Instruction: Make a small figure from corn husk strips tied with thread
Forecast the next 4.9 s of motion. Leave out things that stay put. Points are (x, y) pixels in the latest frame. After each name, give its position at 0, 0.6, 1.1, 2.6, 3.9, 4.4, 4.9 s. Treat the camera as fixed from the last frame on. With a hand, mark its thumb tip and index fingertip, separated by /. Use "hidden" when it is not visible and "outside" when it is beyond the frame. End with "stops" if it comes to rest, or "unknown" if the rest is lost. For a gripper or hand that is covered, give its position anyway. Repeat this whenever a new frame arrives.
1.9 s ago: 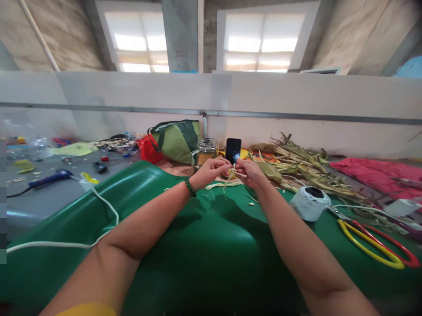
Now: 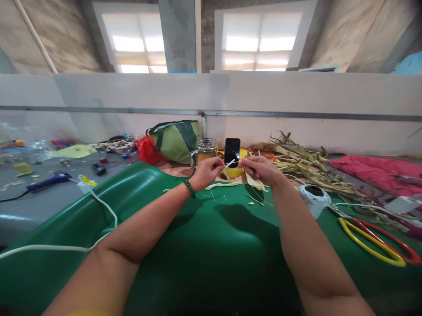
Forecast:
small corn husk figure: (230, 164) (224, 166) (228, 173) (224, 168) stops
length of white thread: (258, 193) (255, 193) (240, 203) (243, 194) stops
left hand: (223, 166)/(223, 169) (221, 164)/(221, 166) (225, 166)/(225, 167) (220, 166)/(223, 160) (224, 165)/(220, 162) (227, 170)/(225, 172) (228, 166)/(223, 168)
right hand: (237, 162)/(238, 170) (239, 162)/(240, 159) (224, 170)/(221, 165) (230, 170)/(227, 172) stops

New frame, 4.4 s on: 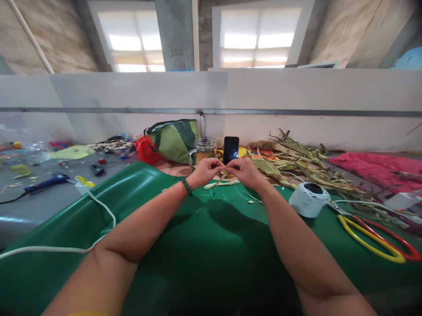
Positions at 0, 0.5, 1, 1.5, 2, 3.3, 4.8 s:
length of white thread: (241, 192) (242, 192) (242, 192) (242, 192) (242, 193) (242, 192) (250, 189)
left hand: (225, 169)/(224, 171) (226, 165)/(221, 167) (221, 163)/(218, 167) (222, 160)/(219, 164) (225, 168)/(225, 170) (221, 164)/(225, 163) (218, 161)/(216, 160)
right hand: (225, 169)/(225, 172) (227, 169)/(226, 171) (229, 168)/(227, 170) (228, 169)/(226, 171) (224, 169)/(224, 172) (228, 168)/(226, 170) (239, 157)/(240, 160)

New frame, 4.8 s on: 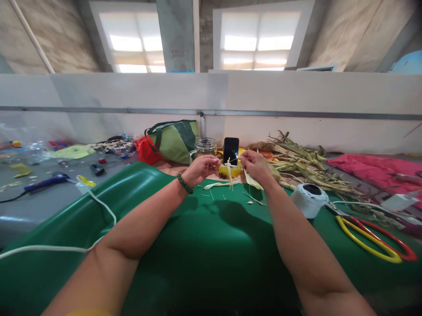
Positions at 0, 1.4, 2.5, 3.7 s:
small corn husk figure: (229, 170) (229, 185) (232, 172) (232, 175)
left hand: (218, 162)/(216, 161) (233, 174)/(234, 168) (237, 185)/(240, 171) (234, 174)/(229, 180)
right hand: (239, 158)/(240, 161) (225, 166)/(228, 171) (230, 159)/(228, 159) (237, 160)/(236, 157)

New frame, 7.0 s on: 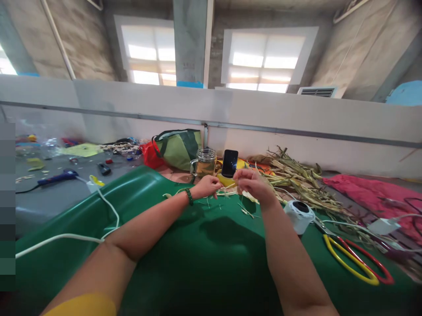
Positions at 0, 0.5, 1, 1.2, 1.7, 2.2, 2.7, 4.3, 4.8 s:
small corn husk figure: (228, 185) (225, 184) (230, 188) (228, 190) (230, 199) (235, 196) (234, 193) (244, 206) (252, 210)
red and yellow handled scissors: (343, 250) (343, 250) (343, 250) (343, 250) (343, 250) (343, 250) (338, 242) (300, 289) (273, 271)
length of white thread: (242, 204) (243, 209) (245, 210) (237, 206) (241, 209) (233, 204) (234, 218) stops
left hand: (220, 186)/(221, 190) (224, 178)/(222, 183) (236, 188)/(233, 185) (229, 193)/(229, 192) (235, 200)/(231, 196) (232, 195)/(235, 198) (230, 197)/(231, 200) (238, 209)/(236, 207) (243, 216)/(240, 213)
right hand: (235, 182)/(234, 180) (224, 182)/(229, 186) (230, 186)/(234, 189) (231, 192)/(234, 194) (237, 194)/(239, 198) (235, 208)/(232, 210) (346, 254)/(345, 243) (297, 286)/(278, 292) (278, 272)/(259, 276)

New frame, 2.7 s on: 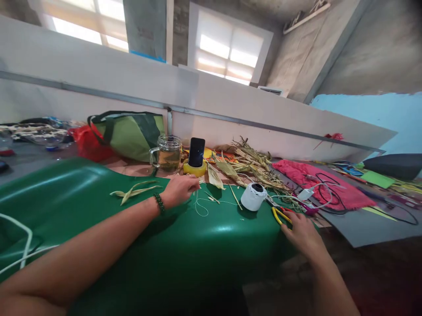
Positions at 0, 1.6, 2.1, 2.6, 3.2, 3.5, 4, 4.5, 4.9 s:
small corn husk figure: (200, 183) (209, 195) (216, 197) (218, 203) (207, 195) (208, 211) (211, 206) (216, 200) (210, 206)
red and yellow handled scissors: (280, 212) (255, 257) (234, 248) (232, 246) (238, 222) (241, 212) (238, 210) (236, 213) (237, 209)
length of white thread: (200, 207) (199, 209) (199, 207) (199, 216) (192, 207) (189, 216) (182, 213) (166, 216) (166, 216)
left hand: (196, 187)/(197, 190) (204, 198)/(202, 196) (207, 204)/(205, 202) (210, 215)/(207, 211) (205, 194)/(200, 190) (212, 207)/(205, 202) (209, 199)/(210, 195) (213, 198)/(217, 204) (211, 208)/(207, 211)
right hand: (285, 220)/(284, 211) (253, 256)/(239, 266) (239, 250)/(223, 257) (235, 243)/(221, 252) unknown

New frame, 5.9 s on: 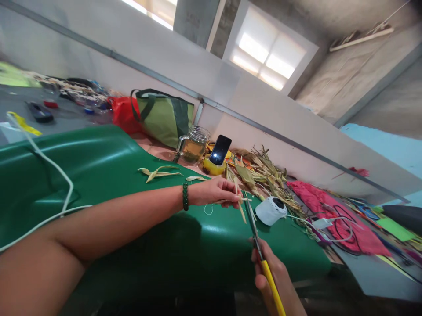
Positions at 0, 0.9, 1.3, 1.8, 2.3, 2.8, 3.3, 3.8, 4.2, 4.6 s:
small corn husk figure: (240, 201) (240, 204) (240, 206) (238, 208) (238, 207) (224, 169) stops
red and yellow handled scissors: (259, 248) (257, 251) (255, 251) (254, 251) (262, 250) (241, 208) (241, 213) stops
wide pale corn husk: (232, 176) (232, 176) (232, 176) (232, 176) (232, 176) (232, 180) (208, 185) stops
left hand: (248, 203)/(238, 201) (249, 205)/(240, 205) (248, 208)/(239, 206) (247, 210)/(236, 206) (246, 208)/(237, 206) (229, 175)/(224, 174) (226, 171)/(218, 170) (229, 176)/(223, 175) (228, 175)/(222, 174) (231, 178)/(224, 180)
right hand: (262, 285)/(247, 250) (264, 285)/(243, 245) (263, 282)/(243, 254) (259, 284)/(243, 260) (258, 262)/(253, 256) (244, 214)/(245, 211) (220, 173)/(219, 178) (224, 177)/(224, 183) (223, 172)/(223, 174) (224, 170)/(222, 175)

